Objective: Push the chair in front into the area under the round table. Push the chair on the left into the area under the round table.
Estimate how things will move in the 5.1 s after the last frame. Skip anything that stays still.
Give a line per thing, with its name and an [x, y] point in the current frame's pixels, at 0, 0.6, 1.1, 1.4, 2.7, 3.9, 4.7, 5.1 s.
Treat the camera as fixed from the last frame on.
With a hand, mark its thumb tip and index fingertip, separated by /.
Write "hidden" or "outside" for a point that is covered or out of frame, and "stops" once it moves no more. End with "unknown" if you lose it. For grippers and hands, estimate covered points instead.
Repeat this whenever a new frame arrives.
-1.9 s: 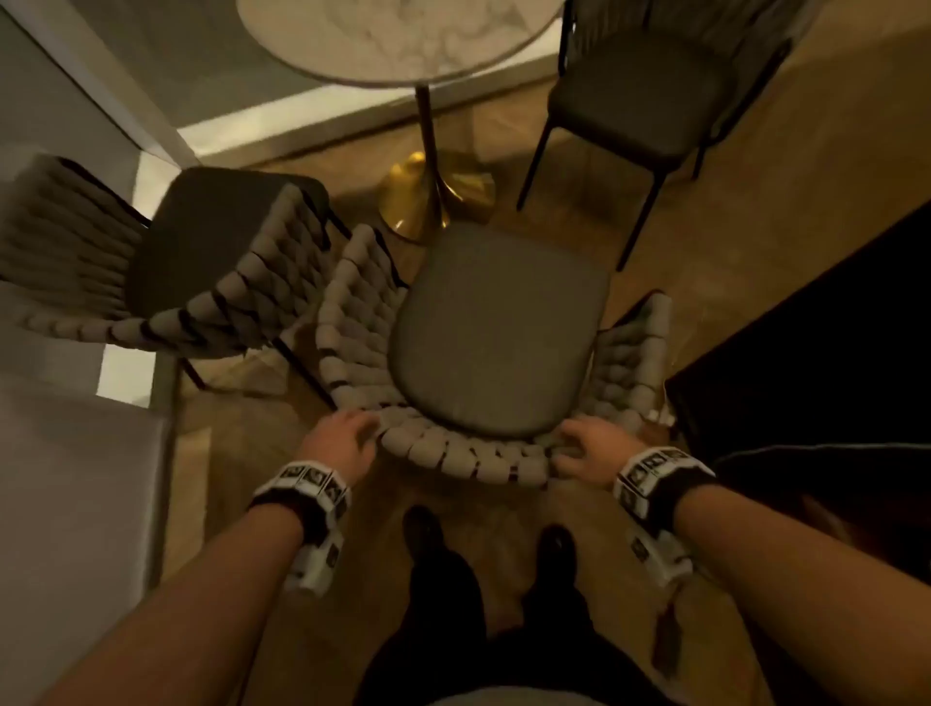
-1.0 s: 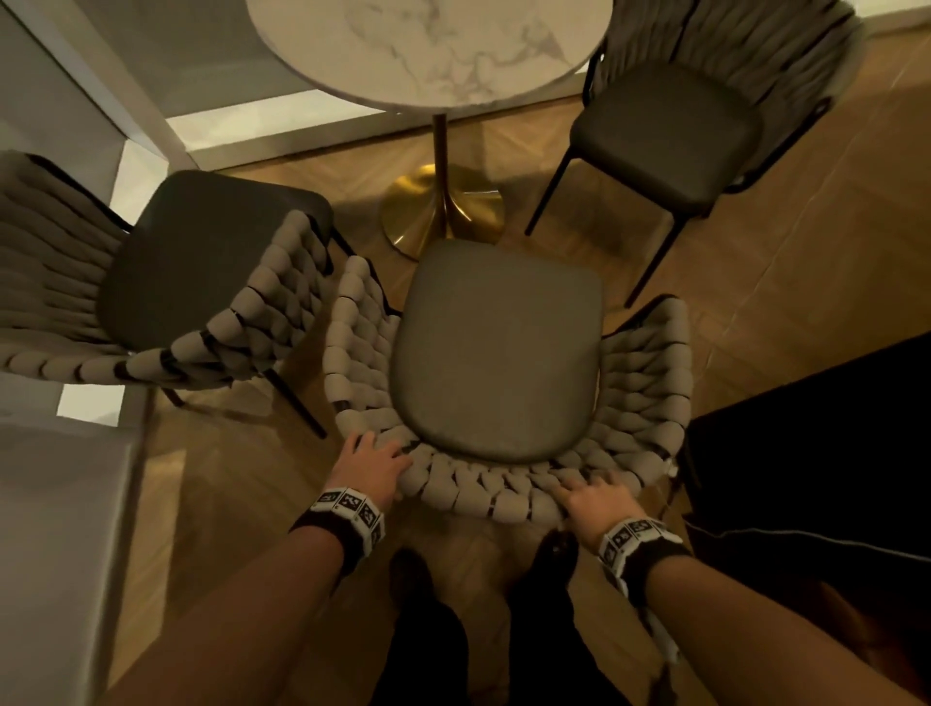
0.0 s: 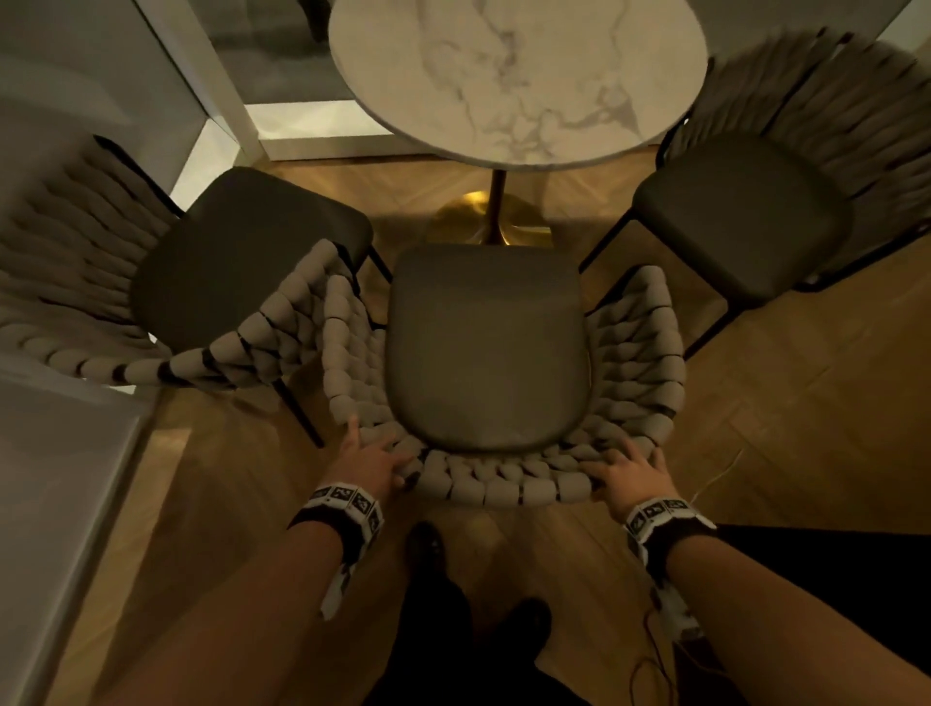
grey woven-back chair: [490, 370] [507, 325] [507, 307] [509, 305] [493, 289] stops
grey woven-back chair: [211, 269] [211, 269] [211, 269] [211, 269] [226, 278] [229, 246] [256, 210] [265, 203]
left hand: [395, 474]/[410, 456] [426, 405]/[441, 385] [426, 380]/[441, 361] [429, 381]/[437, 358] [107, 369]/[125, 347] [65, 286]/[19, 281] [109, 253]/[130, 232] [108, 238]/[139, 227]
right hand: [595, 488]/[575, 457] [611, 416]/[592, 395] [608, 389]/[589, 368] [606, 391]/[590, 370] [248, 336]/[240, 309] [230, 277]/[237, 261] [222, 246]/[235, 233] [219, 230]/[236, 222]

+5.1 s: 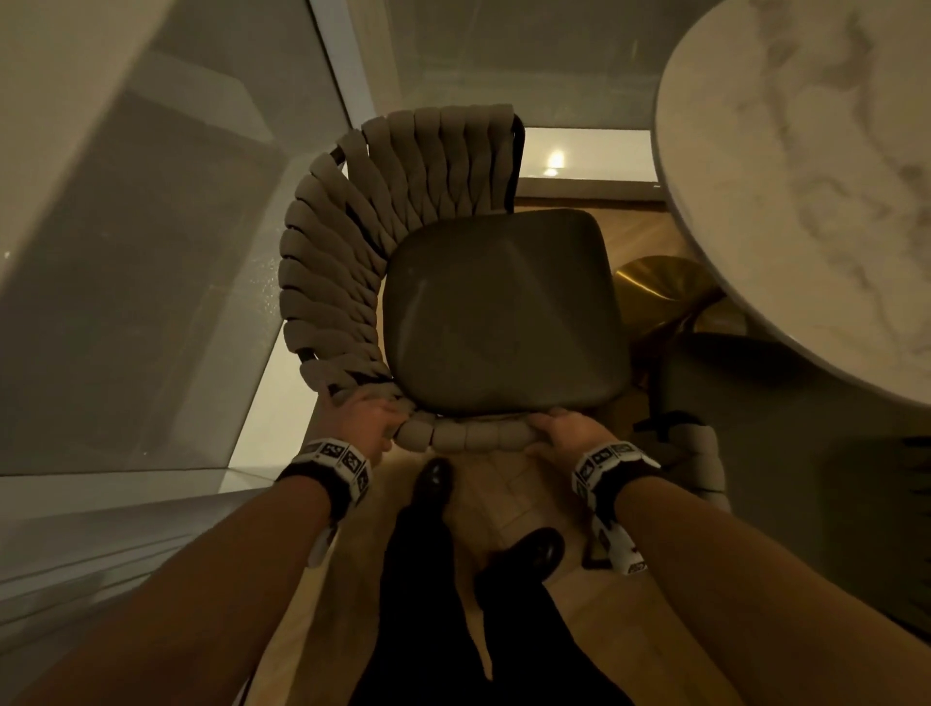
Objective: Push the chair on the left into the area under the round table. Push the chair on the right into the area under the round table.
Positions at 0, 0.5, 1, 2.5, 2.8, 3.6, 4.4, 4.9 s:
grey woven-back chair: [473, 306] [493, 253] [501, 240] [506, 249] stops
left hand: [384, 441]/[407, 414] [385, 349]/[426, 323] [421, 340]/[436, 301] [499, 345]/[497, 356] unknown
right hand: [525, 447]/[525, 416] [529, 374]/[530, 347] [531, 355]/[530, 328] [609, 425]/[599, 429] unknown

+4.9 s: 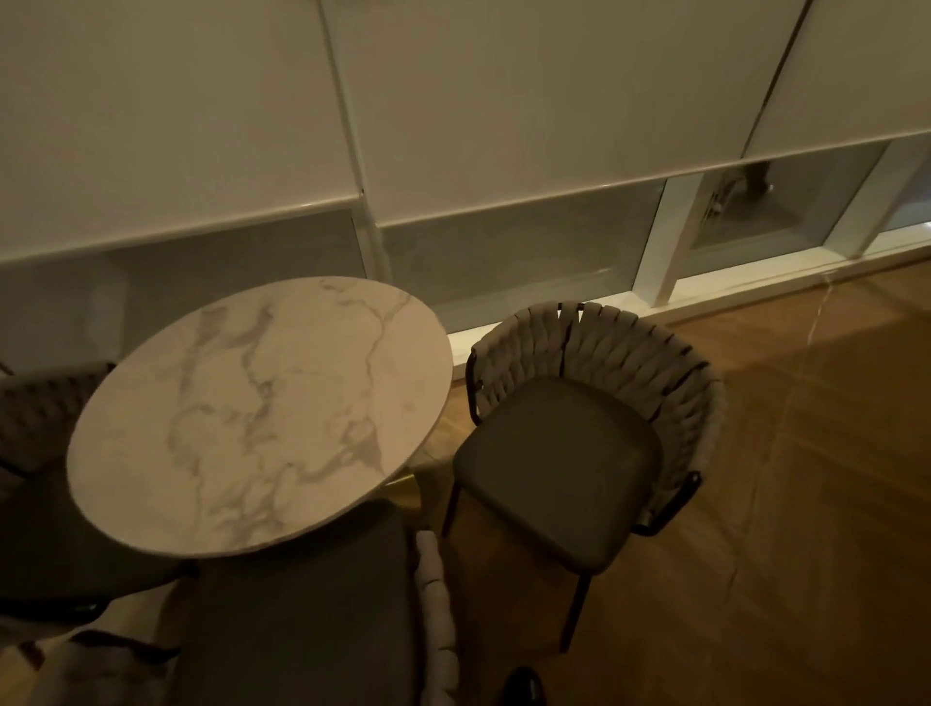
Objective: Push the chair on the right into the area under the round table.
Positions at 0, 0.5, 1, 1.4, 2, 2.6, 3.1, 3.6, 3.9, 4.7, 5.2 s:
grey woven-back chair: [575, 448] [575, 448] [575, 448] [581, 432] [562, 423] [579, 430] [551, 400] [513, 392] [512, 389] [498, 377] [496, 385]

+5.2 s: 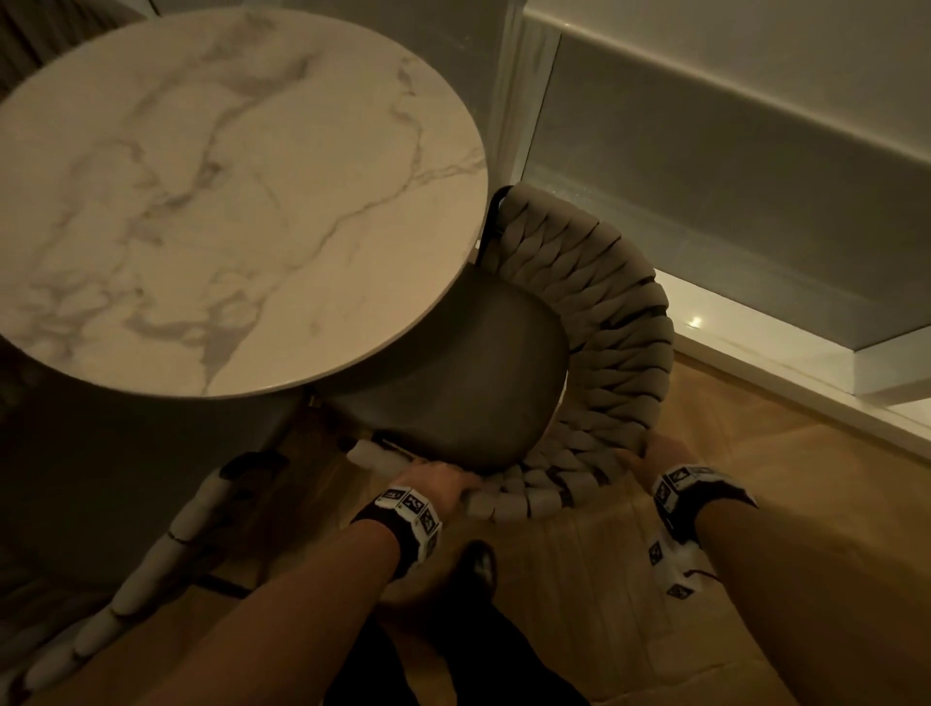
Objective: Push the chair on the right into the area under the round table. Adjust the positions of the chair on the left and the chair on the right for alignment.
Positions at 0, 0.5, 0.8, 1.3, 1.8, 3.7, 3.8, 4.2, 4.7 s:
grey woven-back chair: [116, 502] [116, 502] [89, 478] [90, 460] [84, 445] outside stops
grey woven-back chair: [487, 367] [467, 373] stops
left hand: [454, 496]/[481, 482] [210, 512]/[208, 478] [85, 661]/[94, 598] [44, 645]/[78, 596] [103, 604]/[106, 555] unknown
right hand: [612, 450]/[639, 449] [341, 454]/[341, 455] [213, 517]/[191, 489] [199, 506]/[196, 485] [316, 453]/[340, 419] unknown

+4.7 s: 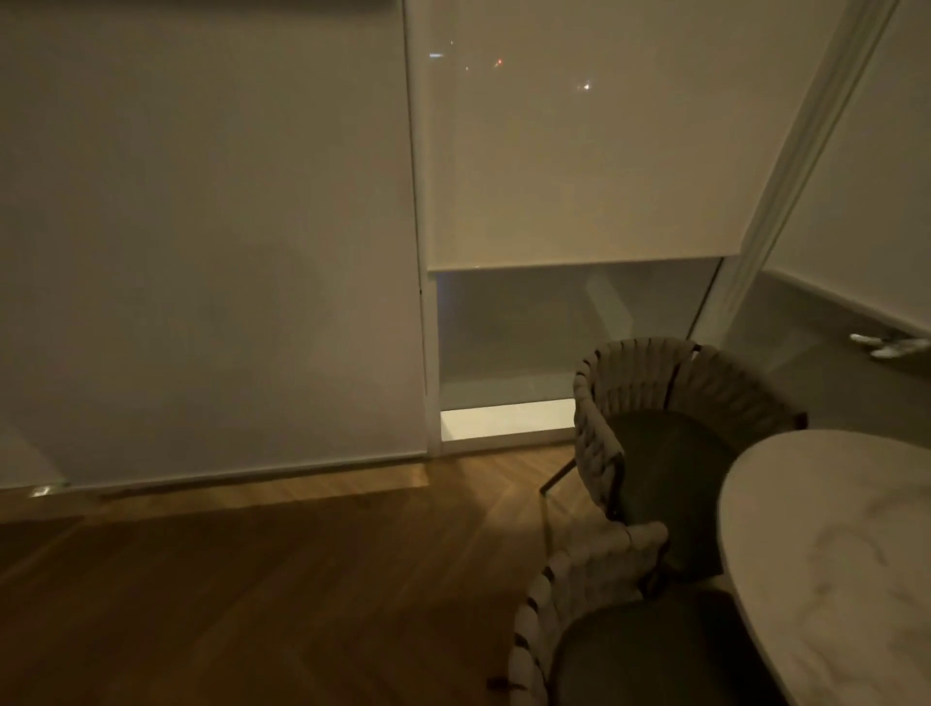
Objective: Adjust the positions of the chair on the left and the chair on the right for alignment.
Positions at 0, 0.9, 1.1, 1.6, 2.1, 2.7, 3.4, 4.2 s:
grey woven-back chair: [640, 648] [640, 648] [640, 648] [640, 648] [640, 648] [640, 648] [640, 648] [664, 652]
grey woven-back chair: [669, 459] [669, 459] [669, 459] [669, 459] [669, 459] [672, 426] [697, 428] [696, 428]

